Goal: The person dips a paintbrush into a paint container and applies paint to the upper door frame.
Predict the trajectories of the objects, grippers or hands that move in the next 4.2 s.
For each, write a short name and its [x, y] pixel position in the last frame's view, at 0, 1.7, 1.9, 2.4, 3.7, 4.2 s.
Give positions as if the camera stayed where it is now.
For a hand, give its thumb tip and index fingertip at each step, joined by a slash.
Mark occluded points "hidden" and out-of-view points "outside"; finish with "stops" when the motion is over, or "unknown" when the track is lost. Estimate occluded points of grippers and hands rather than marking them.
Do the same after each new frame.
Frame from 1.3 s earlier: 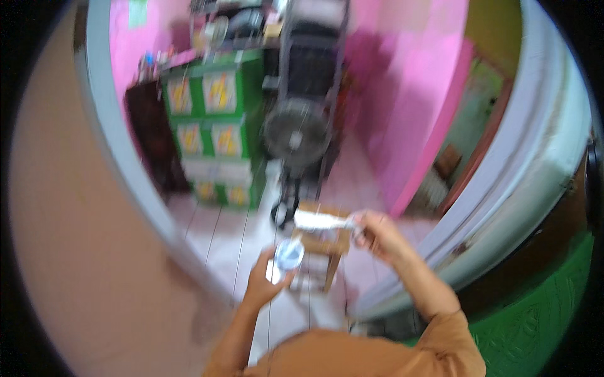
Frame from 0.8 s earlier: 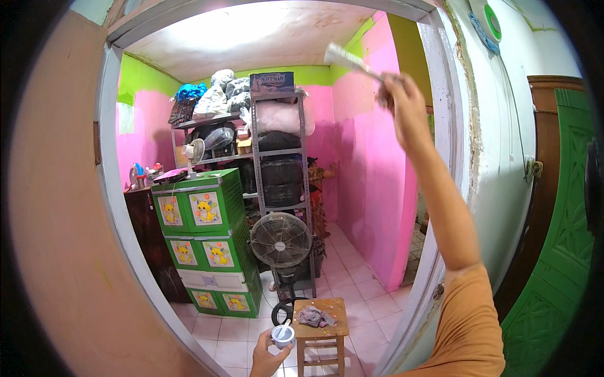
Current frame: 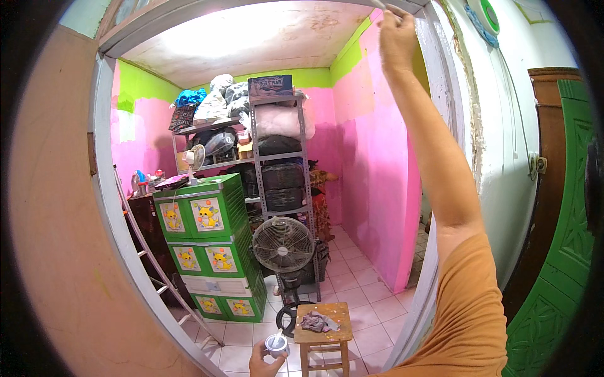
white-bristled paintbrush: [380, 5] hidden hidden hidden [219, 157] [320, 301]
small paint can with stirrer: [277, 345] [284, 355] [280, 355] [282, 358] outside outside
left hand: [285, 355]/[271, 340] [290, 363]/[279, 347] [286, 364]/[275, 350] [288, 366]/[277, 352] outside/[245, 376] outside
right hand: [388, 12]/[388, 7] [384, 7]/[385, 4] [433, 26]/[436, 26] [391, 14]/[396, 10] [240, 158]/[235, 159] [329, 316]/[324, 312]

